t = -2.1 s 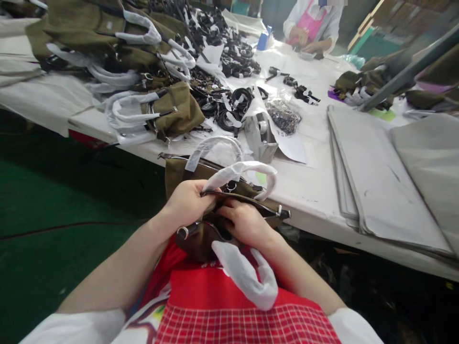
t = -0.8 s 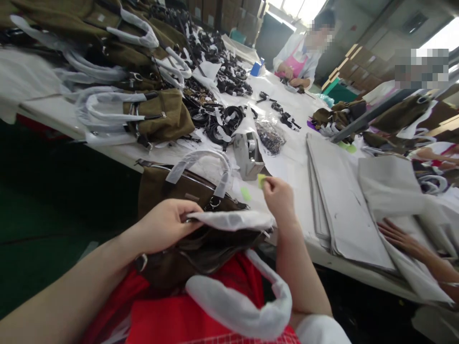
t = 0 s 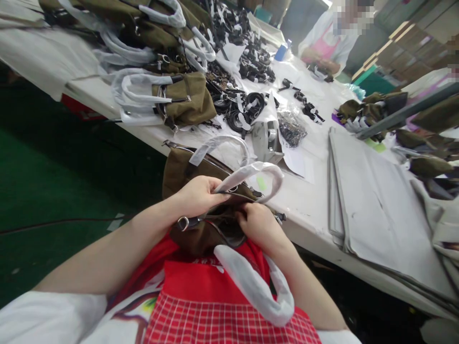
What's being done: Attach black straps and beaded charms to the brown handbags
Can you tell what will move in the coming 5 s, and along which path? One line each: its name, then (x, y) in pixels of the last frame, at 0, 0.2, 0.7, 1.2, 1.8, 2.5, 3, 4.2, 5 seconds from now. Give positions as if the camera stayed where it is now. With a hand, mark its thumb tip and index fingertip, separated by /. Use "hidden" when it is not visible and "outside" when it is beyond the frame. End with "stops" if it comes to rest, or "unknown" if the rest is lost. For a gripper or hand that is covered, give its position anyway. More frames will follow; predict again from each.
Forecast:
brown handbag with white-wrapped handles: (219, 229) (218, 226) (216, 229) (209, 236) (232, 220) (241, 205) (232, 210) (237, 207) (229, 211)
left hand: (234, 197)/(230, 201) (239, 199)/(232, 204) (235, 197)/(228, 205) (226, 202)/(223, 195) (222, 209)/(236, 206) (236, 200)/(238, 207) (231, 183)/(230, 188) (232, 188)/(234, 189) (228, 189)/(229, 191)
right hand: (236, 211)/(234, 212) (232, 210)/(227, 209) (231, 213)/(223, 212) (209, 224)/(202, 231) (235, 208)/(235, 218) (252, 178)/(248, 165) (256, 176)/(255, 173) (281, 197)/(278, 200) (256, 191)/(256, 171)

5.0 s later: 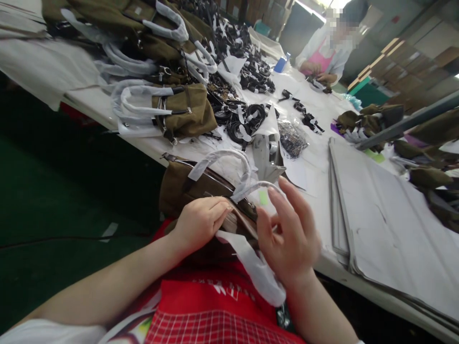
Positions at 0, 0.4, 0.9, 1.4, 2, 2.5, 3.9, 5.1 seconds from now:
brown handbag with white-wrapped handles: (229, 234) (224, 234) (215, 236) (213, 235) (213, 236) (212, 236) (220, 227) (222, 242)
left hand: (229, 210)/(230, 210) (226, 212)/(229, 208) (221, 201)/(220, 213) (221, 201)/(220, 212) (220, 201)/(220, 212) (220, 202)/(220, 211) (234, 151)/(233, 158) (231, 140)/(228, 139)
right hand: (260, 217)/(260, 198) (235, 207)/(229, 207) (235, 221)/(234, 231) (237, 225)/(236, 235) (236, 225)/(235, 236) (233, 225)/(232, 235) (232, 211)/(223, 223) (236, 225)/(226, 233)

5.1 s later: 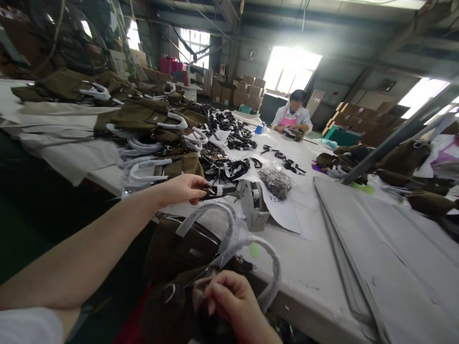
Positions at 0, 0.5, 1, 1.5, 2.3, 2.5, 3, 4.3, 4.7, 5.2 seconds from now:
brown handbag with white-wrapped handles: (197, 311) (190, 326) (190, 320) (186, 325) (201, 324) (198, 321) (192, 316) (189, 317) (187, 316) (188, 311)
coiled black strap: (219, 190) (210, 234) (208, 235) (205, 224) (205, 225) (205, 226) (204, 226) stops
left hand: (210, 197)/(209, 195) (193, 244)/(207, 238) (195, 254)/(193, 246) (193, 218)/(194, 211) (225, 252)/(225, 252) (222, 246)/(226, 247) (212, 254)/(227, 249) (215, 254)/(224, 251) (213, 252)/(222, 249) (213, 251)/(219, 256)
right hand: (212, 285)/(205, 298) (216, 291)/(209, 301) (217, 279)/(211, 290) (218, 282)/(213, 295) (228, 284)/(221, 296) (225, 278)/(218, 290) (218, 271)/(212, 283) (215, 273)/(209, 284) (213, 273)/(208, 285) (208, 273)/(207, 272)

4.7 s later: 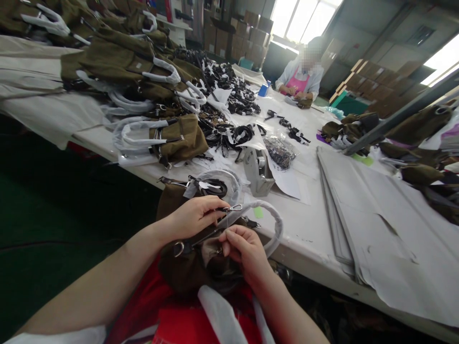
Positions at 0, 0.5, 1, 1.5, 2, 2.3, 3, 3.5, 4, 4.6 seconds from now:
brown handbag with white-wrapped handles: (204, 263) (205, 259) (209, 266) (211, 268) (210, 270) (211, 271) (221, 259) (214, 250) (219, 253) (219, 247)
coiled black strap: (209, 189) (210, 189) (213, 192) (212, 191) (211, 191) (212, 191) (215, 188) (214, 209) (225, 246) hidden
left hand: (223, 213)/(230, 211) (224, 212)/(229, 216) (227, 220)/(233, 213) (227, 232)/(225, 241) (226, 234)/(222, 242) (226, 235)/(221, 245) (197, 278)/(220, 270) (182, 278)/(203, 263) (187, 278)/(201, 275) (183, 240)/(189, 230)
right hand: (226, 230)/(220, 240) (221, 230)/(218, 230) (230, 241)/(232, 234) (228, 241)/(231, 237) (226, 241)/(229, 242) (224, 242)/(226, 242) (223, 200)/(217, 193) (221, 219)/(222, 214) (241, 264)/(241, 268) (269, 240)/(263, 238)

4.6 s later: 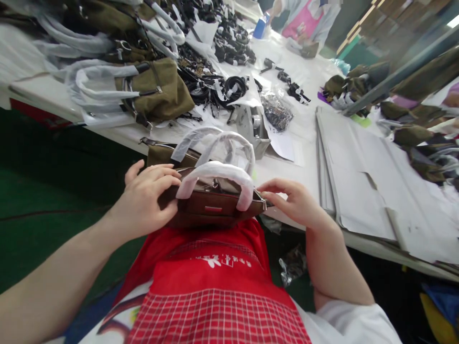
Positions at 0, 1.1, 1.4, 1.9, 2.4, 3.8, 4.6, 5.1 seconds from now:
brown handbag with white-wrapped handles: (214, 204) (215, 197) (210, 193) (210, 192) (196, 197) (214, 197) stops
beaded charm with metal ring: hidden hidden hidden (215, 110) (220, 71) (232, 214) (224, 220) (228, 215)
left hand: (176, 199)/(181, 190) (216, 185)/(225, 167) (215, 188)/(224, 168) (214, 188)/(223, 168) (204, 171)/(215, 160) (241, 223)/(233, 230) (234, 220)/(229, 233) (225, 215)/(230, 204)
right hand: (262, 196)/(257, 194) (239, 128)/(237, 135) (212, 109)/(209, 109) (214, 113)/(215, 115) (229, 76)/(238, 77) (247, 210)/(241, 207) (237, 214)/(233, 213) (237, 213)/(237, 220)

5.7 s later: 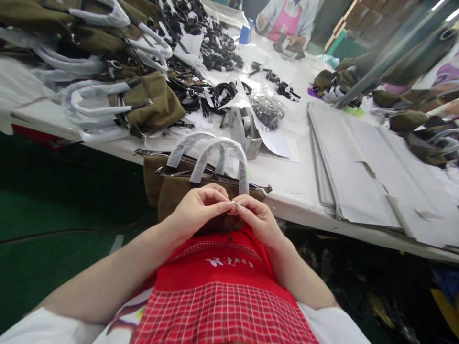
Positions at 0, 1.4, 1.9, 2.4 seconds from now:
beaded charm with metal ring: (231, 220) (243, 219) (240, 218) (243, 214)
left hand: (236, 205)/(232, 209) (244, 163)/(236, 165) (239, 177)/(232, 176) (224, 183)/(221, 185)
right hand: (239, 209)/(234, 215) (242, 198)/(245, 208) (234, 196)/(239, 199) (243, 192)/(242, 200)

